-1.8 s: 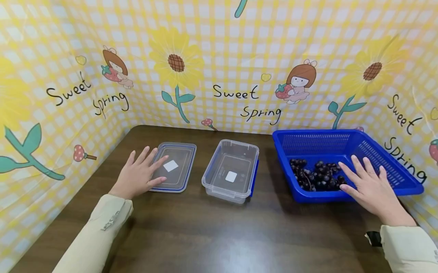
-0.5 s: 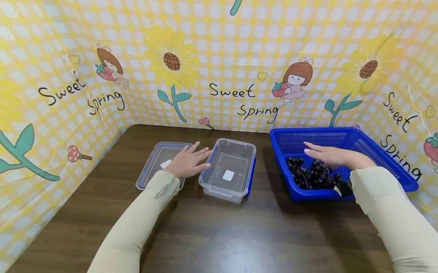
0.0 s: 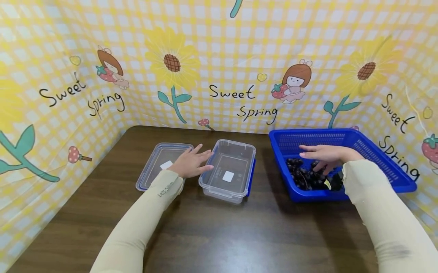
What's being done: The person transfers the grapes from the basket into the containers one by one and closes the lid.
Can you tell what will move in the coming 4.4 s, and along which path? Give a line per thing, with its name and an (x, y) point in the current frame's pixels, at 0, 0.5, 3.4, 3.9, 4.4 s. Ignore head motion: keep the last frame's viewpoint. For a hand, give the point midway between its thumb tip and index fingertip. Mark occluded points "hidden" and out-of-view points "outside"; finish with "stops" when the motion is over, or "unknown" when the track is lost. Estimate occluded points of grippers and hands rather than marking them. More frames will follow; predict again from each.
bunch of dark grapes: (298, 174) (298, 174) (297, 170) (304, 154) (297, 152)
right hand: (291, 150) (289, 155) (284, 168) (294, 149) (289, 143)

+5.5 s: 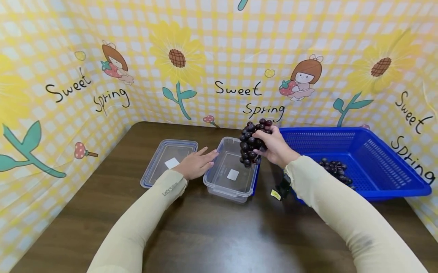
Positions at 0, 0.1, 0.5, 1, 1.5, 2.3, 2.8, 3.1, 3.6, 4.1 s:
bunch of dark grapes: (253, 141) (247, 142) (235, 154) (228, 165) (225, 168) (223, 171) (227, 170) stops
right hand: (250, 131) (246, 132) (233, 142) (227, 153) (224, 158) (220, 160) (226, 152) (232, 151) (263, 145) (316, 142)

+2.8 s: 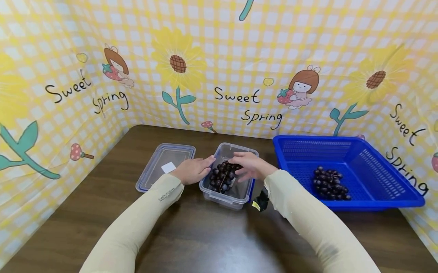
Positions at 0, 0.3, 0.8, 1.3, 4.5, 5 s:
right hand: (224, 157) (229, 157) (261, 151) (313, 149) unknown

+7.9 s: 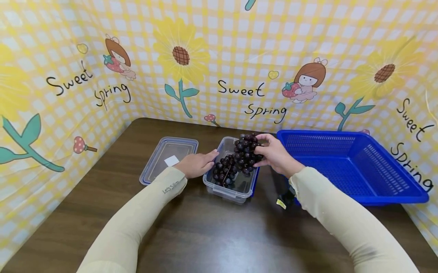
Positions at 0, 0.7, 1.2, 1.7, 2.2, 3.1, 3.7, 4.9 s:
bunch of dark grapes: (247, 153) (238, 162) (235, 170) stops
left hand: (209, 157) (209, 158) (209, 158) (208, 158) (208, 158) (200, 151) (155, 142) (138, 164)
right hand: (247, 145) (237, 154) (236, 160) (237, 159) (241, 162) (236, 152) (198, 152) (178, 185)

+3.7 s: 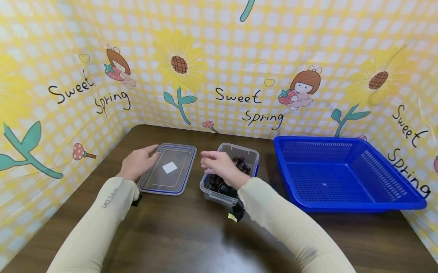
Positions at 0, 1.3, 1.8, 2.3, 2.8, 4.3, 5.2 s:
clear plastic lid with blue seal: (169, 168) (169, 167) (169, 170) (168, 175) (164, 167) (228, 155) (235, 154)
left hand: (153, 148) (136, 170) (138, 185) (134, 189) (131, 183) (195, 168) (198, 166)
right hand: (195, 157) (176, 191) (183, 189) (180, 192) (179, 185) (247, 175) (252, 153)

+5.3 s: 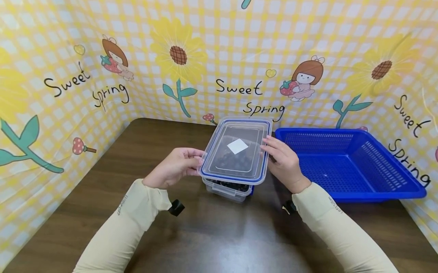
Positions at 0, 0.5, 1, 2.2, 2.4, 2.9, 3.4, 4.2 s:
clear plastic lid with blue seal: (237, 148) (239, 146) (241, 134) (237, 148) (236, 149) (235, 151) (234, 154) (234, 157)
left hand: (199, 160) (200, 145) (205, 135) (209, 140) (209, 140) (209, 144) (209, 147) (209, 150)
right hand: (254, 148) (256, 142) (254, 140) (257, 142) (252, 148) (249, 152) (246, 154) (246, 155)

